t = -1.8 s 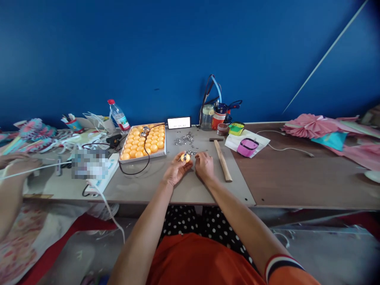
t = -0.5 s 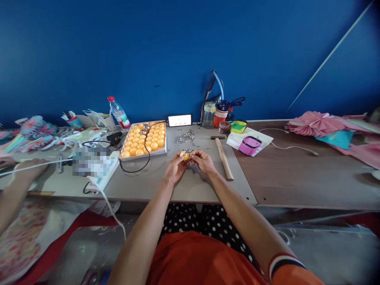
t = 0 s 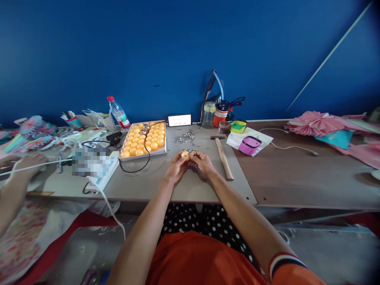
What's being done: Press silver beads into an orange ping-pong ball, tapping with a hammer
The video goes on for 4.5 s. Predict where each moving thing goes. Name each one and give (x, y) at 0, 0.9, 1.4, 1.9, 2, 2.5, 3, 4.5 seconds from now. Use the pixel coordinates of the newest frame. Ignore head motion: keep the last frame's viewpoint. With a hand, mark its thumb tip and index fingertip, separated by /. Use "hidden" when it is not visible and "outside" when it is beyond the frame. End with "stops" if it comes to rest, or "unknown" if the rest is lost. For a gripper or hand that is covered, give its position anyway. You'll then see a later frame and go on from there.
right hand: (190, 157)/(191, 157) (190, 158)/(191, 158) (190, 158)/(192, 158) (190, 157)/(193, 158) (192, 155)/(194, 156) (196, 158)/(193, 156) (198, 160)/(196, 160) (195, 154)/(194, 153)

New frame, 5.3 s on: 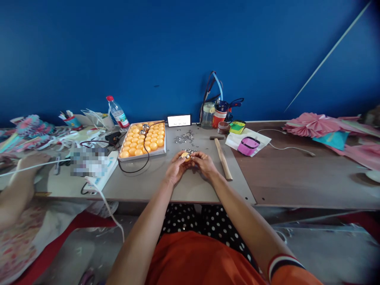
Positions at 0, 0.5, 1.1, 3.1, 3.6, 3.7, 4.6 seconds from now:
orange ping-pong ball with silver beads: (186, 156) (186, 155) (186, 156) (187, 156) (183, 156) (181, 156) (178, 155)
left hand: (186, 158)/(186, 152) (188, 158)/(187, 153) (189, 158)/(188, 152) (188, 157)/(187, 152) (187, 156)/(183, 151) (185, 154)/(181, 150) (181, 154)/(177, 150)
right hand: (191, 158)/(192, 156) (191, 158)/(191, 159) (191, 158)/(192, 159) (193, 155)/(194, 156) (199, 157)/(197, 152) (197, 158)/(196, 151) (190, 156)/(187, 158)

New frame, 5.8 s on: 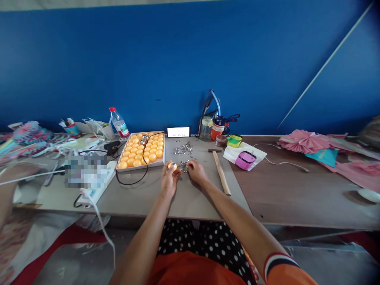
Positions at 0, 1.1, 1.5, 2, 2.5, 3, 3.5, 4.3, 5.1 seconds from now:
orange ping-pong ball with silver beads: (173, 166) (187, 146) (187, 149) (187, 150) (187, 150) (187, 150) (187, 151) (188, 152) (188, 154)
left hand: (174, 165)/(171, 162) (186, 145)/(187, 142) (186, 148)/(186, 145) stops
right hand: (189, 166)/(187, 168) (195, 157)/(195, 157) (195, 158)/(195, 158) (194, 155)/(193, 157) (195, 153)/(193, 157) (194, 153)/(194, 158) (196, 151)/(197, 155) (192, 154)/(193, 156) (192, 155)/(192, 157)

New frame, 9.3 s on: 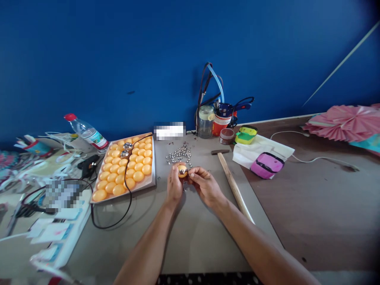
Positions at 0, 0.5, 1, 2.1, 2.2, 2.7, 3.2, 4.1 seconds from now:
orange ping-pong ball with silver beads: (182, 171) (184, 171) (184, 172) (183, 172) (183, 172) (183, 172) (180, 171) (173, 169)
right hand: (190, 174)/(191, 174) (188, 175)/(189, 176) (189, 175)/(190, 177) (188, 176)/(190, 177) (188, 176)/(190, 177) (188, 175)/(193, 177) (195, 170)/(196, 172) (209, 170)/(206, 164)

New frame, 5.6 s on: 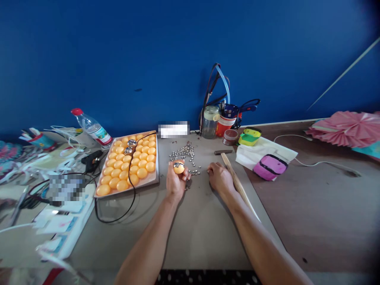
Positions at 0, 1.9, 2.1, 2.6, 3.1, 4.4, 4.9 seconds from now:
orange ping-pong ball with silver beads: (179, 167) (191, 167) (188, 166) (188, 169) (189, 168) (187, 169) (183, 167)
right hand: (211, 171)/(208, 171) (197, 170)/(198, 172) (197, 171)/(198, 173) (194, 172)/(196, 175) (194, 173)/(194, 176) (198, 169)/(201, 170) (199, 173)/(195, 168)

